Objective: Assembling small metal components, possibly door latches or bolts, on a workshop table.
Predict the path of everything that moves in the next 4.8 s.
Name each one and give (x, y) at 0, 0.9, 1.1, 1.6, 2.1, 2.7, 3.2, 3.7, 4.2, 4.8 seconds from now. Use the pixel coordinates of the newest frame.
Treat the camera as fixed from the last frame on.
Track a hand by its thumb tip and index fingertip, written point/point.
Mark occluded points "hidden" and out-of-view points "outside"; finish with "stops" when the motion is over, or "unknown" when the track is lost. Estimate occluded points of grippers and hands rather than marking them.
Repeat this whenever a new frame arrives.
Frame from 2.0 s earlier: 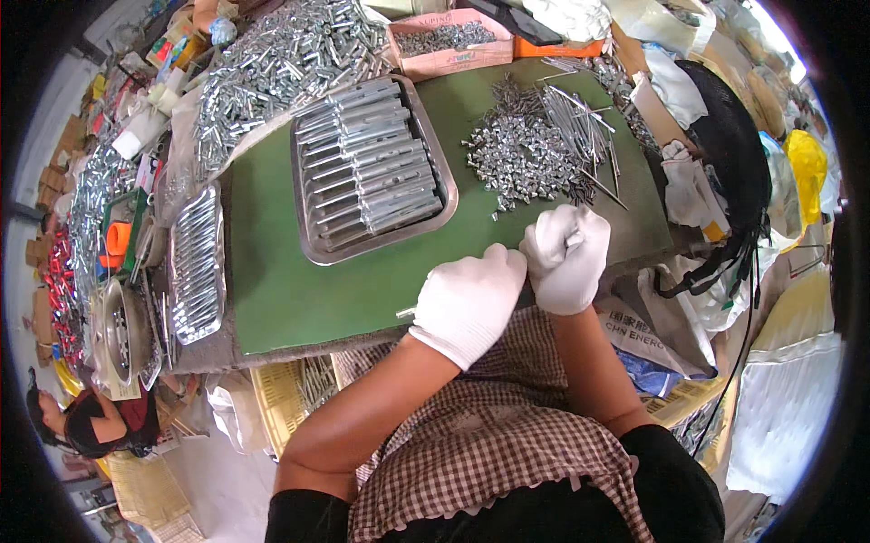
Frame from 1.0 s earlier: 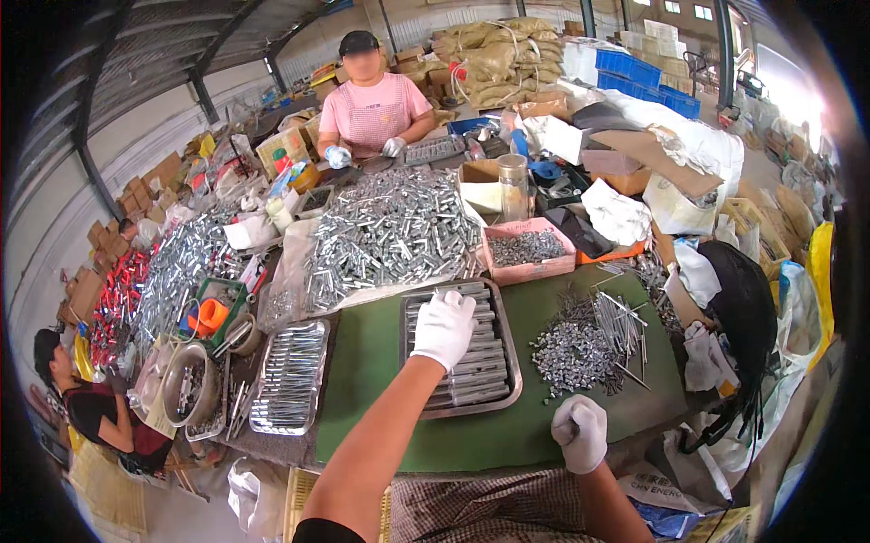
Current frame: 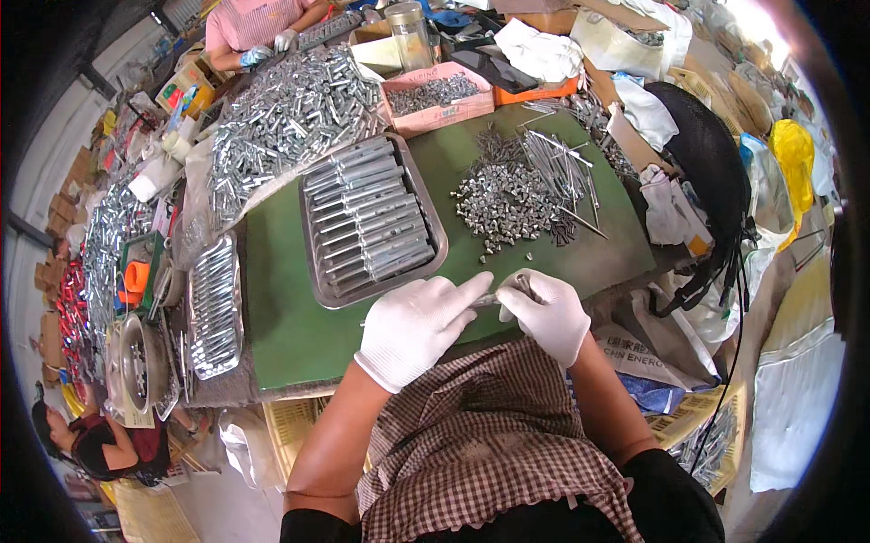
silver tube with thin rod: (449, 307) (460, 317) (461, 331) (463, 329) (463, 332) (462, 332) (465, 331) (463, 331) (461, 330) (455, 324)
small metal pin tool: (525, 286) (538, 290) (535, 231) (494, 209) (528, 303) (533, 310) (541, 274) (528, 307) (552, 259) (547, 268)
left hand: (466, 315)/(481, 280) (468, 322)/(481, 305) (476, 327)/(488, 309) (481, 323)/(489, 305) (485, 325)/(491, 306) (483, 325)/(488, 309) (486, 323)/(492, 308) (484, 322)/(490, 307) (487, 324)/(496, 302) (495, 314)/(483, 306)
right hand: (504, 290)/(499, 300) (513, 299)/(514, 291) (520, 233)/(516, 224) (493, 210)/(494, 203) (507, 312)/(512, 298) (516, 307)/(517, 295) (536, 276)/(538, 267) (514, 312)/(517, 302) (566, 231)/(543, 262) (558, 238)/(548, 282)

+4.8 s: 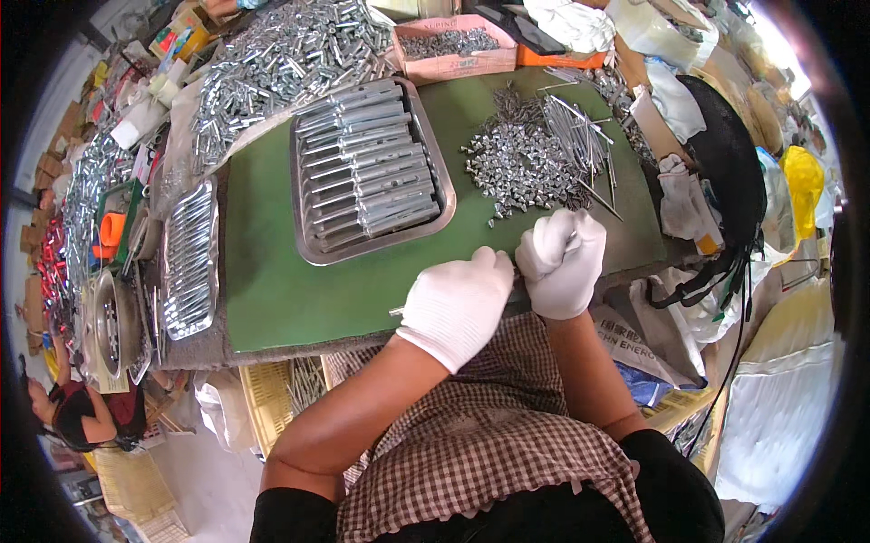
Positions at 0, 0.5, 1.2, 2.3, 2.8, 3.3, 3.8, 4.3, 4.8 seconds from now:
silver tube with thin rod: hidden hidden (364, 121) (465, 295) stops
small metal pin tool: (567, 244) (539, 254) (543, 265) (562, 216) (541, 161) (533, 159) (536, 273) (509, 231) (516, 235)
left hand: (502, 285)/(491, 275) (305, 334)/(304, 310) (379, 123)/(377, 115) (482, 299)/(499, 283) (489, 293)/(501, 273) stops
right hand: (583, 214)/(566, 259) (549, 222)/(522, 209) (547, 230)/(517, 221) (543, 215)/(546, 211) (536, 163)/(542, 158) (530, 163)/(535, 162) (523, 282)/(532, 271) (516, 232)/(511, 225) (513, 239)/(509, 229)

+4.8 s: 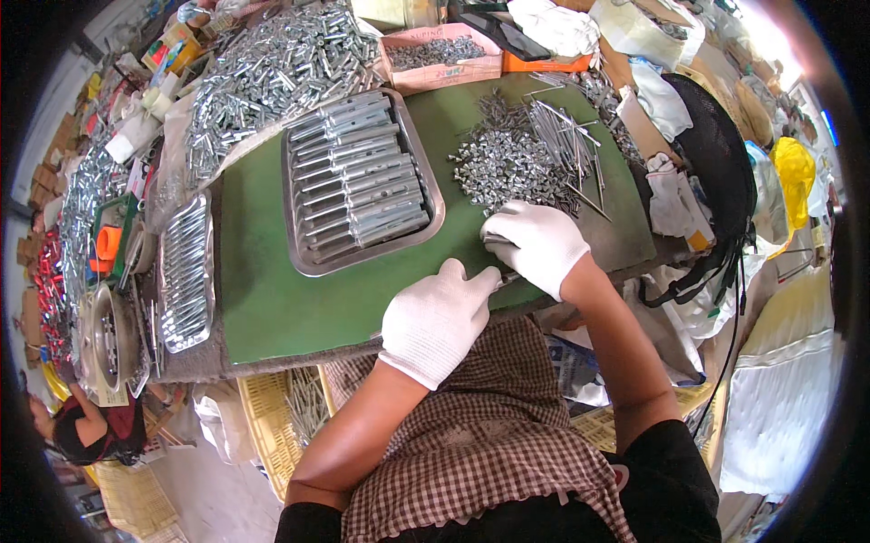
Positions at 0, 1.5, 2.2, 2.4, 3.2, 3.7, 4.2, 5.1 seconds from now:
silver tube with thin rod: (454, 303) (450, 305) (371, 352) hidden hidden hidden hidden hidden
small metal pin tool: (499, 240) (555, 236) (560, 246) (548, 250) (506, 262) (545, 229) (579, 198) (577, 198)
crumpled white rag: (667, 198) (667, 198) (667, 198) (667, 203) (666, 219) (664, 229) (660, 215) (660, 215)
left hand: (476, 297)/(487, 279) (478, 302)/(490, 279) (397, 351)/(386, 330) (281, 431)/(266, 415) (386, 353)/(387, 340) (396, 351)/(403, 336) (343, 116)/(344, 100) (359, 119)/(355, 114)
right hand: (496, 244)/(491, 234) (577, 207)/(550, 250) (578, 217)/(550, 248) (609, 197)/(615, 188) (504, 261)/(504, 258) (667, 213)/(667, 198) (595, 230)/(595, 209) (590, 223)/(590, 208)

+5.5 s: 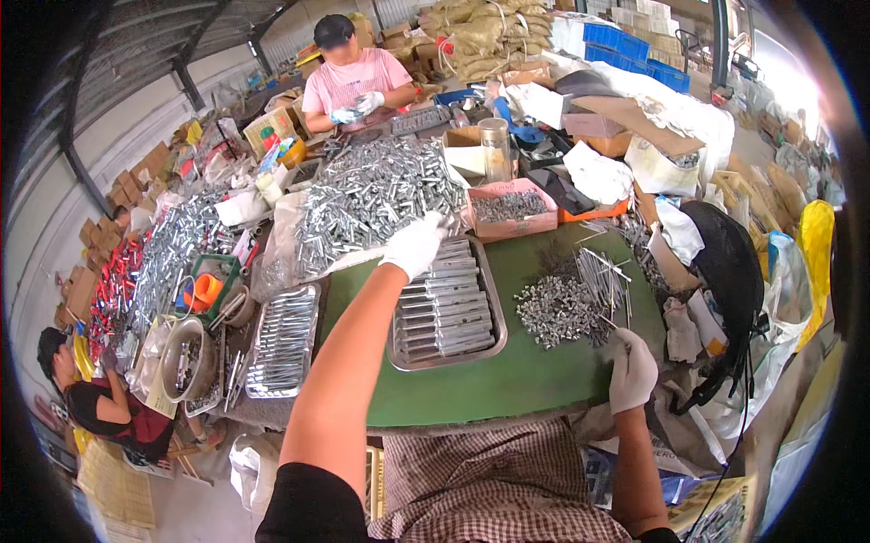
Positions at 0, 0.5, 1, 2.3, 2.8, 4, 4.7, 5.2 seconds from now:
silver tube with thin rod: (424, 231) (499, 380) (504, 399) (506, 412) stops
small metal pin tool: (610, 323) (565, 370) (569, 379) (565, 396) (584, 340) (561, 386) (591, 360) (579, 377)
left hand: (445, 233)/(439, 229) (515, 398)/(518, 377) (514, 400)/(532, 388) (526, 408)/(533, 394) (525, 405)/(534, 393) (527, 413)/(535, 397) (525, 410)/(540, 391) (529, 409)/(534, 396)
right hand: (623, 347)/(622, 333) (556, 370)/(538, 373) (552, 378)/(553, 400) (553, 399)/(557, 392) (583, 340)/(587, 333) (559, 391)/(554, 382) (608, 337)/(584, 371) (591, 352)/(575, 393)

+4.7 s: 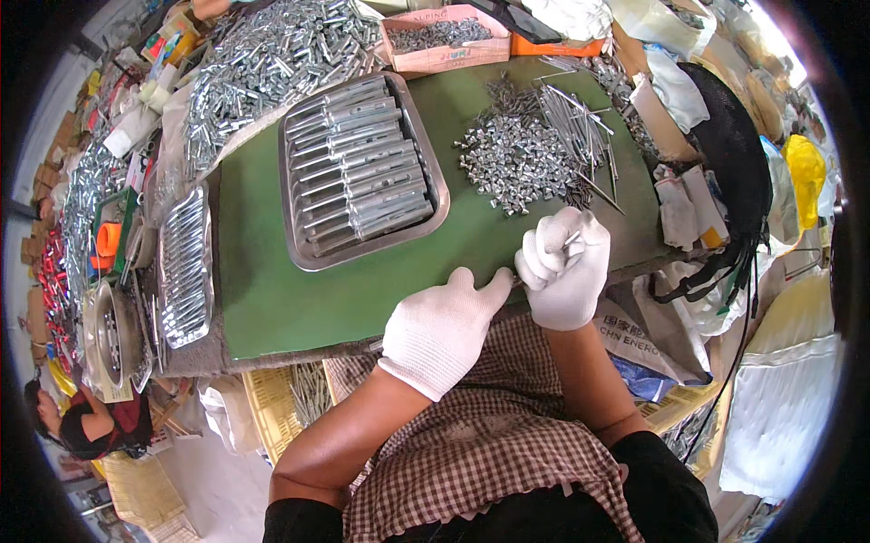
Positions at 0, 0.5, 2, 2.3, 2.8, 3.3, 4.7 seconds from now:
silver tube with thin rod: hidden hidden (376, 151) (443, 268) (455, 288) (459, 301) (462, 300)
small metal pin tool: (571, 240) (555, 266) (535, 276) (534, 247) (537, 260) (545, 154) (548, 243)
left hand: (482, 307)/(500, 278) (488, 305)/(493, 286) (391, 158)/(403, 131) (468, 286)/(471, 252) (467, 291)/(486, 274) (480, 295)/(491, 278) (482, 295)/(490, 279)
right hand: (593, 209)/(562, 256) (572, 231)/(551, 287) (540, 230)/(509, 218) (530, 242)/(500, 245) (514, 268)/(515, 271) (538, 159)/(547, 156) (544, 246)/(541, 238)

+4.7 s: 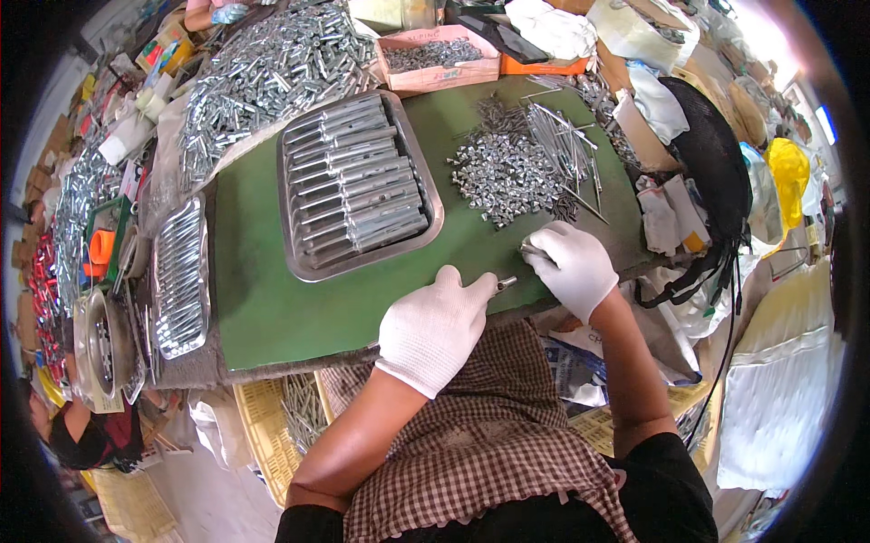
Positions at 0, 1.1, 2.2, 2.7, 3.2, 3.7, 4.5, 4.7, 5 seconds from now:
silver tube with thin rod: hidden hidden hidden (361, 195) (459, 265) (436, 291) (449, 306) stops
small metal pin tool: (536, 252) (554, 233) (518, 259) (515, 264) (527, 278) (526, 265) (558, 184) (534, 152) (533, 242)
left hand: (474, 303)/(481, 287) (475, 301)/(488, 278) (322, 372)/(309, 344) (388, 218)/(384, 200) (469, 273)/(486, 247) (455, 297)/(475, 269) (470, 297)/(484, 279) stops
right hand: (531, 255)/(528, 248) (579, 204)/(545, 243) (526, 223)/(499, 213) (514, 232)/(486, 223) (524, 234)/(489, 239) (500, 273)/(503, 277) (543, 187)/(543, 179) (536, 155)/(538, 150) (519, 246)/(516, 237)

